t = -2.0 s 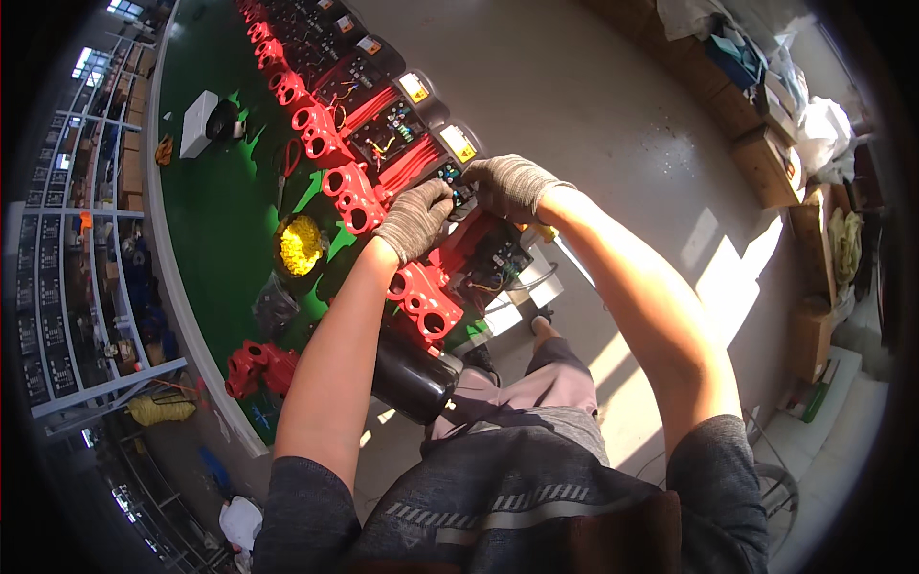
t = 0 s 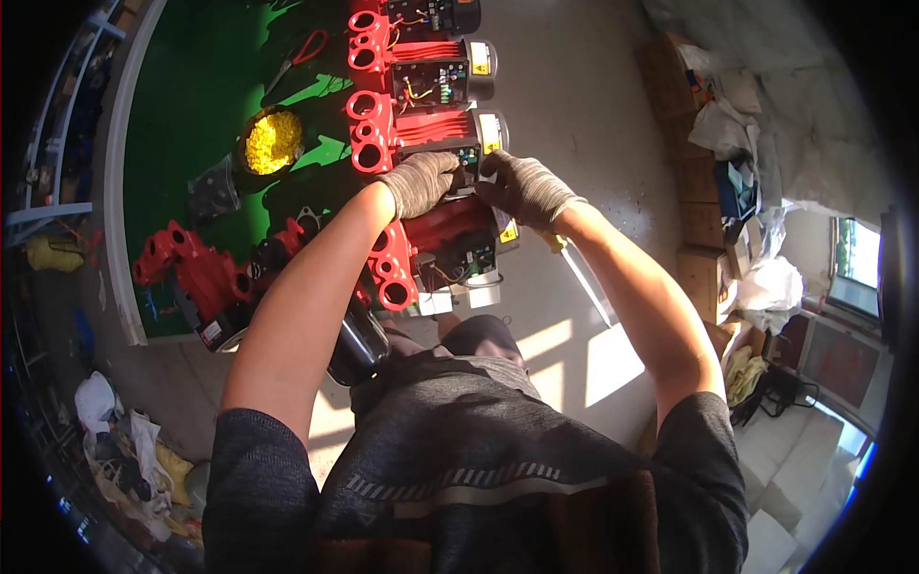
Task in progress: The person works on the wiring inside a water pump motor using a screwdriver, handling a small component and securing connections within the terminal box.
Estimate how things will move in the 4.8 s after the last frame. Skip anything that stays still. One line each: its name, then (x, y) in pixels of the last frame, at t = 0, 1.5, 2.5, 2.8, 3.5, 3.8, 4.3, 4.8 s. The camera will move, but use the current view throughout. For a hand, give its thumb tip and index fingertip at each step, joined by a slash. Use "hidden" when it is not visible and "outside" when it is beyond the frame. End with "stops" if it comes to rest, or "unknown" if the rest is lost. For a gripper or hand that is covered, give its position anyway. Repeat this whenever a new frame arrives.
yellow-handled screwdriver: (556, 243) (532, 249) (521, 244) (558, 254) (564, 313) (546, 284) (508, 268) (508, 262)
left hand: (454, 181)/(458, 176) (446, 182)/(462, 174) (434, 180)/(454, 166) (442, 175)/(450, 177) (437, 168)/(432, 169) (443, 158)/(433, 157) (406, 157)/(410, 153) (418, 154)/(420, 152)
right hand: (480, 181)/(488, 170) (464, 176)/(461, 188) (459, 171)/(457, 184) (553, 169)/(551, 170) (609, 345)/(604, 333) (566, 315)/(581, 306) (523, 291)/(541, 283) (518, 285)/(541, 279)

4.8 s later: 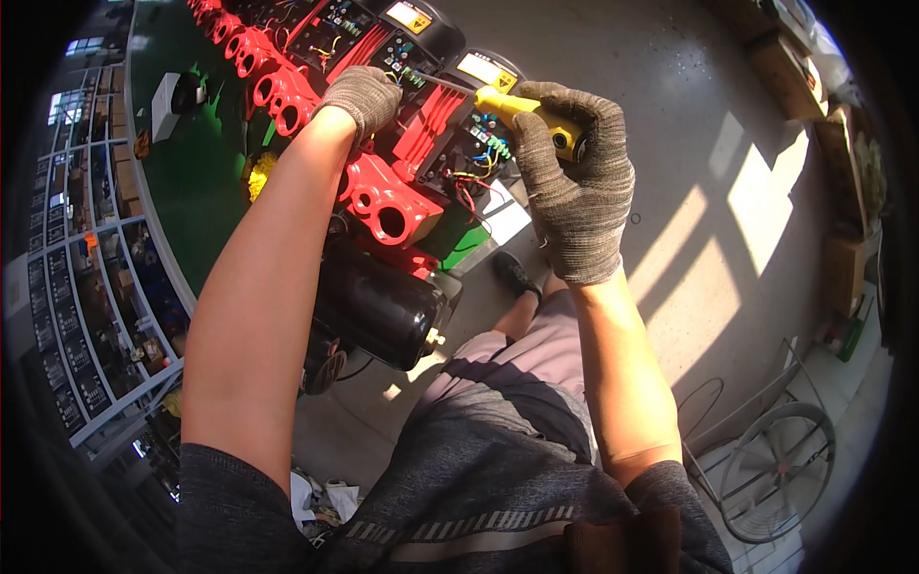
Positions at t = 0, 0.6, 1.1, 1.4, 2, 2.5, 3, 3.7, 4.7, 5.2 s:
yellow-handled screwdriver: (487, 98) (447, 91) (442, 102) (446, 107) (424, 98) (447, 88) (448, 88) (473, 82) (466, 69) (473, 67)
left hand: (387, 100)/(392, 99) (386, 107)/(386, 104) (377, 102)/(375, 100) (373, 107)/(379, 97) (379, 107)/(382, 97) (375, 97)/(373, 96) (384, 81)/(377, 90) (403, 72)/(388, 77) (394, 84)/(391, 100) (391, 104)/(382, 93)
right hand: (524, 116)/(550, 91) (499, 129)/(475, 78) (501, 140)/(471, 126) (503, 141)/(471, 122) (468, 156)/(467, 101) (486, 126)/(488, 72) (512, 119)/(486, 70) (526, 91)/(513, 50) (525, 69)/(515, 41) (524, 80)/(514, 39)

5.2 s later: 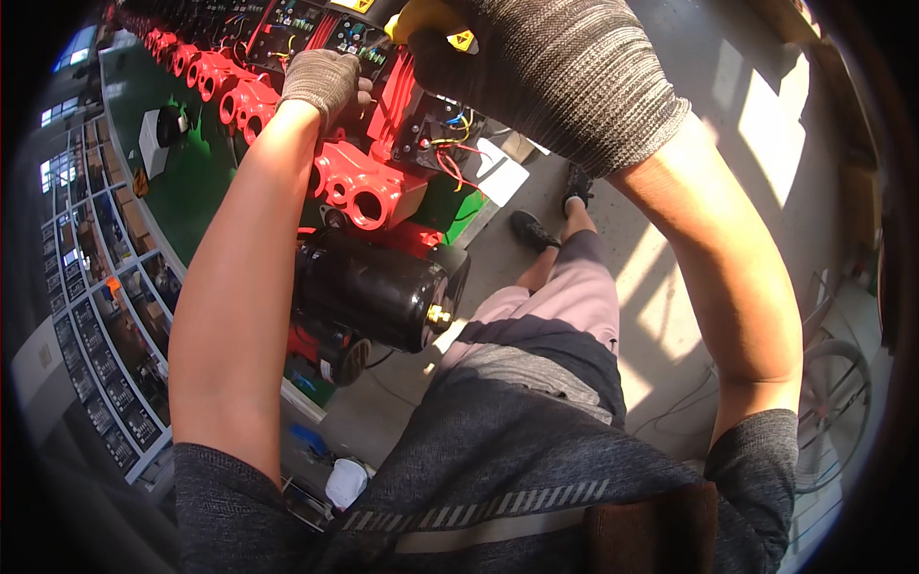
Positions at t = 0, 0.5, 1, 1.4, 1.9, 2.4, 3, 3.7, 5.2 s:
yellow-handled screwdriver: (399, 29) (400, 27) (400, 26) (402, 23) (397, 22) (400, 27) outside (473, 46) hidden
left hand: (363, 86)/(352, 78) (363, 59)/(357, 67) (363, 57)/(364, 64) (360, 60)/(361, 65) (364, 65)/(371, 72) (363, 89)/(362, 81) (365, 61)/(371, 59) (362, 65)/(363, 56) (354, 62)/(350, 69)
right hand: (460, 28)/outside (463, 34)/outside (466, 37)/outside (463, 34)/outside (461, 34)/outside (462, 44)/outside outside (389, 15)/(387, 13) outside

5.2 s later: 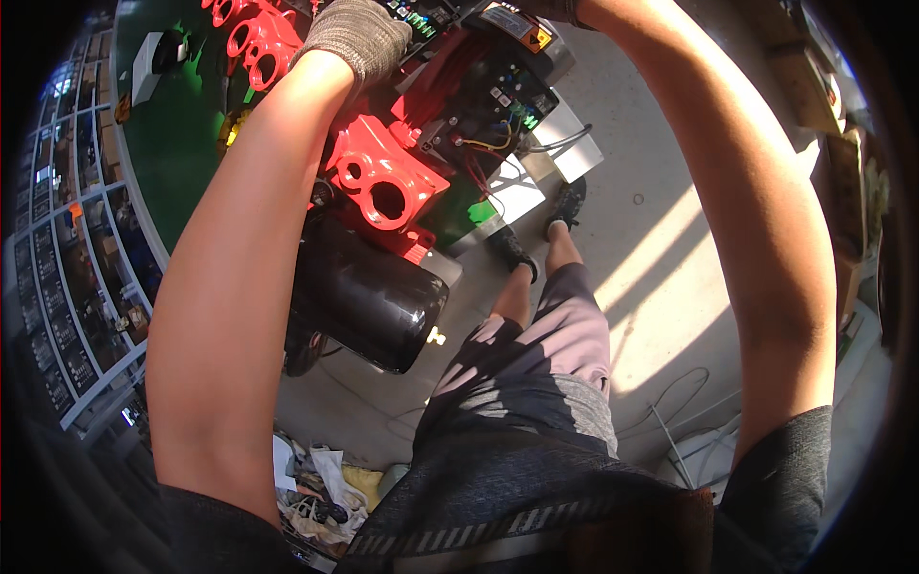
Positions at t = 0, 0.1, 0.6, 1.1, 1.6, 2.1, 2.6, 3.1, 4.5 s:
yellow-handled screwdriver: hidden hidden (701, 208) (670, 275) (673, 271) (675, 247) (686, 238) (693, 235) (698, 214)
right hand: outside outside (755, 135)/(757, 95) (715, 218)/(722, 188) (714, 215)/(724, 185) (726, 213)/(747, 180) (756, 224)/(780, 190) (772, 231)/(800, 197) (795, 225)/(831, 203)

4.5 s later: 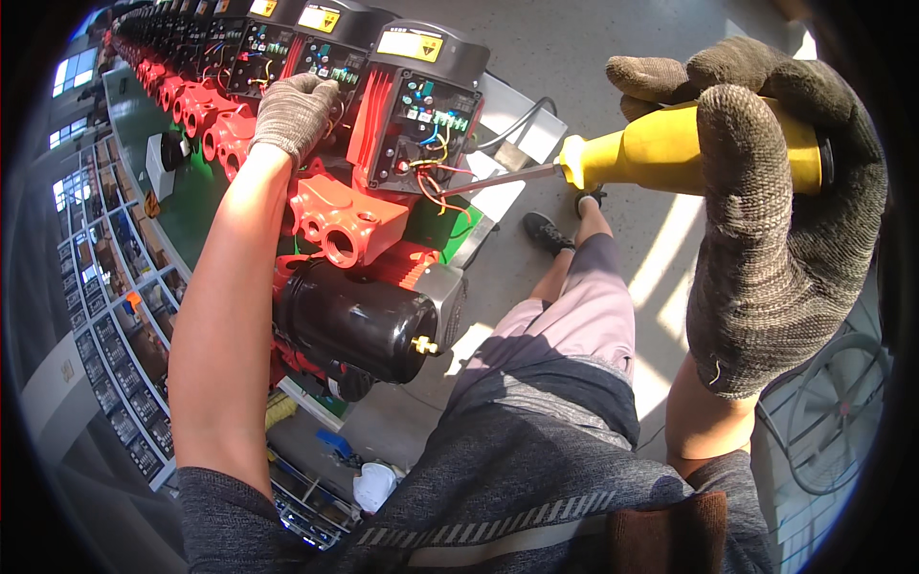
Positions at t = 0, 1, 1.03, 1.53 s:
yellow-handled screwdriver: (574, 162) (465, 74) (463, 72) (439, 57)
left hand: (335, 78)/(334, 91) (336, 95)/(344, 82) (334, 95)/(343, 79) (348, 94)/(352, 80)
right hand: (721, 114)/(774, 58) (343, 76)/(339, 68) (345, 76)/(342, 68) (357, 52)/(364, 42)

